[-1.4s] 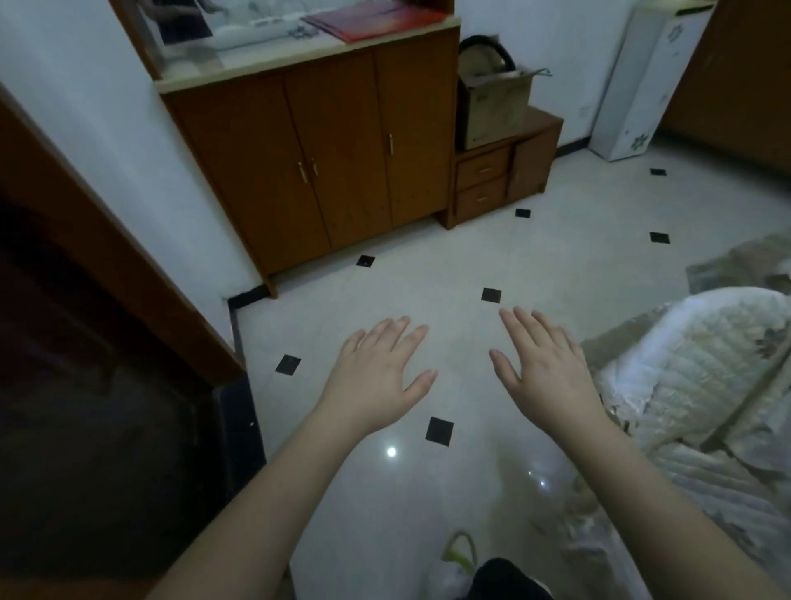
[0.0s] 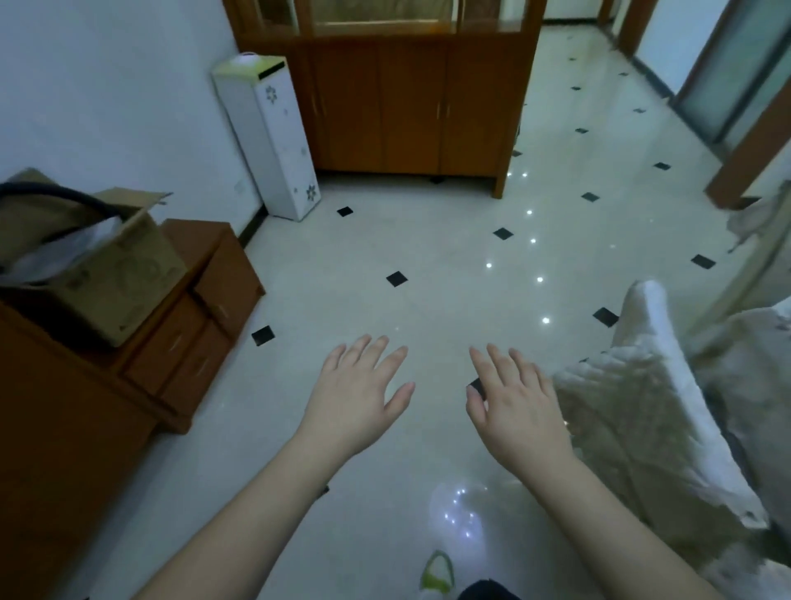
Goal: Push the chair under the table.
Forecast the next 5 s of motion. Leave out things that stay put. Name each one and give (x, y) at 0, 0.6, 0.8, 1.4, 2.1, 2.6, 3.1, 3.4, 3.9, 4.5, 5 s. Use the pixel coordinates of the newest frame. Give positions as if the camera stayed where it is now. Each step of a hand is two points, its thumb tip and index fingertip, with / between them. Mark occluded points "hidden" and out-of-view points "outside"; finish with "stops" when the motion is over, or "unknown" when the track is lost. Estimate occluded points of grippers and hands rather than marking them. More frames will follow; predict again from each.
left hand: (406, 383)/(394, 357) (457, 181)/(456, 177) (488, 151)/(490, 149) (617, 90)/(622, 92) (715, 54)/(725, 61) outside outside outside outside outside outside
right hand: (474, 391)/(480, 365) (507, 181)/(516, 167) (532, 159)/(544, 148) (651, 104)/(669, 90) (736, 74)/(761, 64) outside outside outside outside outside outside

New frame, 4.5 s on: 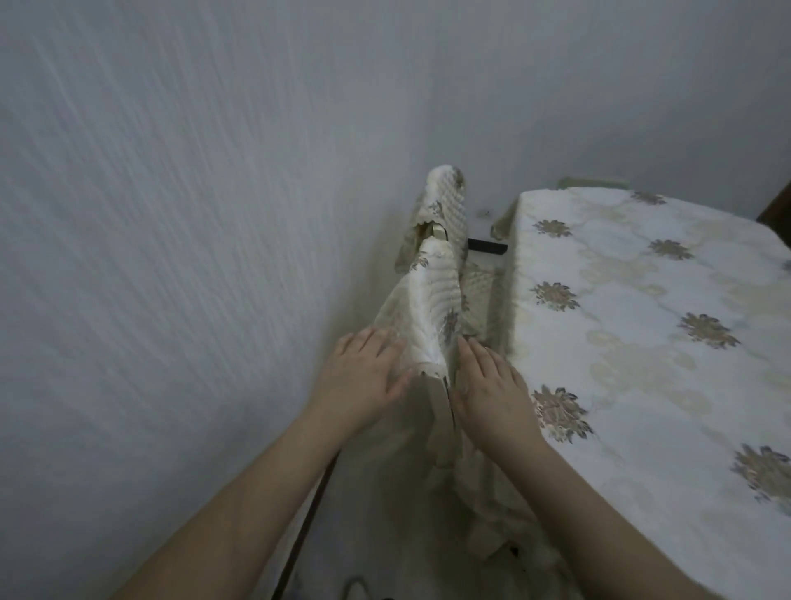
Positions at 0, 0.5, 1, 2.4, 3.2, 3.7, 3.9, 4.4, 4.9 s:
dining chair with quilted cream cover: (435, 324) (435, 303) (440, 305) (425, 284) stops
left hand: (409, 369)/(399, 340) (411, 295)/(407, 273) (434, 284)/(420, 287) (416, 260)/(411, 266) (418, 264)/(412, 272) (418, 263)/(410, 268) (416, 262)/(409, 264) (412, 266)/(406, 266) (411, 264)/(402, 269)
right hand: (451, 381)/(461, 336) (414, 336)/(438, 320) (409, 330)/(435, 317) (388, 308)/(413, 293) (392, 319)/(418, 299) (391, 309)/(407, 300) (388, 307)/(404, 299) (384, 312)/(404, 303) (376, 312)/(404, 301)

